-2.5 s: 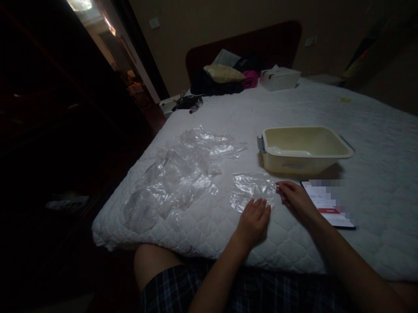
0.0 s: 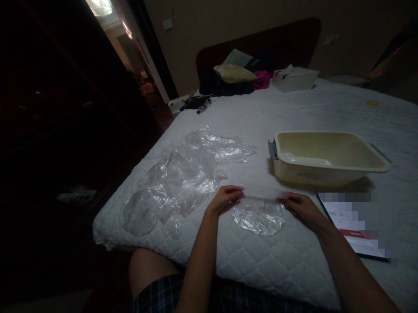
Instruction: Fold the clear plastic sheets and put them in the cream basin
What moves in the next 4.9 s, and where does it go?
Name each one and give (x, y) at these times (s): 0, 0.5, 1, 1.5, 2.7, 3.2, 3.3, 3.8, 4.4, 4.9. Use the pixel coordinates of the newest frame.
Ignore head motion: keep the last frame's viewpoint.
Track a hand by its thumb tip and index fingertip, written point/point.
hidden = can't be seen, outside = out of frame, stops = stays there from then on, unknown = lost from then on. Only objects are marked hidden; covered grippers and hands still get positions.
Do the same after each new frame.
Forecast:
clear plastic sheet: (259, 213) (259, 212) (258, 210) (257, 207) (258, 201) (259, 201) (258, 202) (261, 208) (255, 206) (249, 209)
left hand: (242, 193)/(243, 190) (242, 193)/(243, 192) (241, 192)/(241, 189) (239, 196)/(239, 188) (241, 198)/(239, 191) (240, 198)/(239, 190) (240, 198)/(239, 192) (237, 200)/(240, 198) (237, 199)/(242, 192) (246, 224)/(249, 209)
right hand: (280, 200)/(277, 199) (282, 200)/(277, 195) (278, 199)/(276, 192) (285, 192)/(283, 197) (278, 198)/(278, 199) (278, 200)/(278, 198) (278, 200)/(279, 196) (289, 200)/(283, 193) (252, 227)/(250, 206) (255, 228)/(252, 207)

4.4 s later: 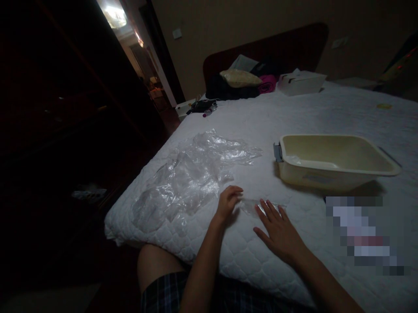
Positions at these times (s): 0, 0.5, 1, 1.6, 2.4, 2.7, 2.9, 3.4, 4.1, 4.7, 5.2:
clear plastic sheet: (260, 208) (254, 210) (255, 210) (258, 211) (259, 214) (260, 215) (260, 215) (260, 216) (260, 209) (257, 202) (254, 200)
left hand: (242, 200)/(247, 194) (251, 225)/(254, 210) (251, 225)/(253, 211) (254, 240)/(256, 227) (250, 230)/(257, 221) (247, 227)/(256, 218) (245, 223)/(253, 215) (251, 216)/(254, 212) (251, 212)/(252, 210) (252, 209)/(252, 204) (250, 206)/(246, 195)
right hand: (257, 229)/(255, 207) (260, 229)/(257, 209) (276, 207)/(268, 201) (266, 207)/(260, 203) (272, 223)/(262, 216) (273, 223)/(262, 216) (273, 221)/(263, 214) (270, 219)/(262, 211) (267, 215)/(263, 213) (264, 207)/(263, 203) (261, 202)/(264, 201)

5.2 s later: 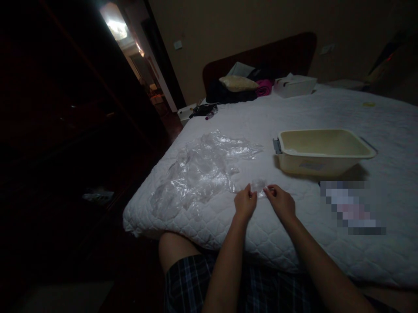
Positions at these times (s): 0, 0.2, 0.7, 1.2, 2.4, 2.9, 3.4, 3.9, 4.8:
clear plastic sheet: (259, 188) (259, 189) (261, 187) (263, 189) (265, 195) (263, 198) (265, 196) (266, 195) (301, 140)
left hand: (255, 193)/(251, 184) (254, 194)/(250, 184) (261, 196)/(263, 191) (257, 197)/(261, 191) (259, 200)/(262, 197) (256, 195)/(255, 197) (260, 195)/(258, 194) (262, 195)/(258, 195) (266, 173)/(268, 180)
right hand: (265, 189)/(267, 188) (264, 189)/(268, 188) (264, 189)/(268, 190) (272, 188)/(272, 183) (273, 200)/(270, 192) (275, 192)/(272, 188) (270, 192)/(270, 192) (271, 191)/(271, 191) (304, 132)/(306, 136)

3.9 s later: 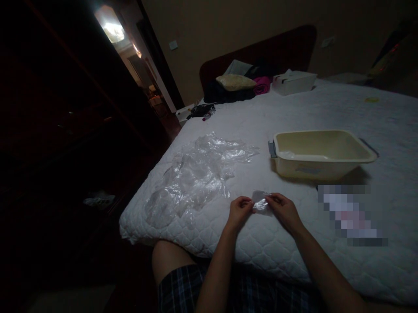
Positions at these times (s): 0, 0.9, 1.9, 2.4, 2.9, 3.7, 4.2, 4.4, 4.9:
clear plastic sheet: (261, 202) (296, 142) (284, 163) (283, 164) (285, 150) hidden hidden hidden hidden
clear plastic sheet: hidden hidden hidden hidden (229, 174) (229, 174) (231, 175) (243, 184) (255, 191)
left hand: (256, 202)/(252, 202) (261, 178)/(263, 185) (263, 181)/(267, 189) (263, 180)/(267, 188) (249, 191)/(253, 193) (230, 204)/(233, 203) (231, 205)/(233, 204) (231, 204)/(234, 204) (253, 204)/(252, 196)
right hand: (265, 197)/(266, 197) (300, 135)/(302, 138) (286, 164)/(282, 162) (282, 161)/(281, 161) (257, 170)/(251, 165) (240, 188)/(237, 181) (235, 187)/(233, 183) (246, 191)/(247, 190) (263, 187)/(262, 193)

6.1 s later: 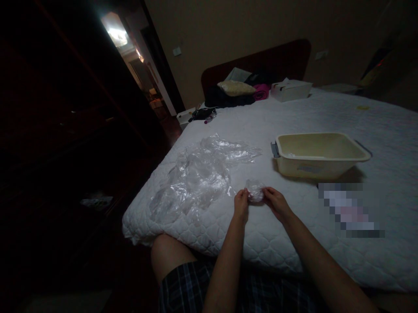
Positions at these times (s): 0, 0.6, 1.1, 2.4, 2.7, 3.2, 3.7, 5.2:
clear plastic sheet: (255, 192) (255, 198) (256, 199) (251, 201) (251, 200) (262, 198) (268, 203) (273, 194)
left hand: (246, 188)/(250, 195) (236, 187)/(245, 189) (240, 187)/(245, 190) (230, 186)/(242, 189) (228, 187)/(244, 188) (247, 191)/(249, 189) (244, 189)/(247, 194) (256, 201)/(253, 191)
right hand: (263, 190)/(261, 191) (267, 187)/(266, 190) (271, 186)/(270, 190) (247, 184)/(250, 167) (252, 180)/(255, 183) (262, 171)/(269, 179) (273, 178)/(281, 185) (279, 160)/(279, 163)

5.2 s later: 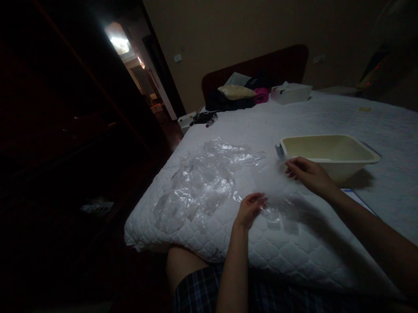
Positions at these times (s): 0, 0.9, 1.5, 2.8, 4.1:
clear plastic sheet: (281, 198) (296, 210) (279, 221) (278, 216) (277, 217)
left hand: (264, 206)/(260, 195) (245, 189)/(259, 194) (256, 193)/(261, 200) (251, 188)/(259, 198) (260, 197)/(261, 193)
right hand: (287, 164)/(287, 167) (315, 167)/(310, 160) (294, 181)/(289, 177) (279, 181)/(279, 180) (269, 193)/(267, 184)

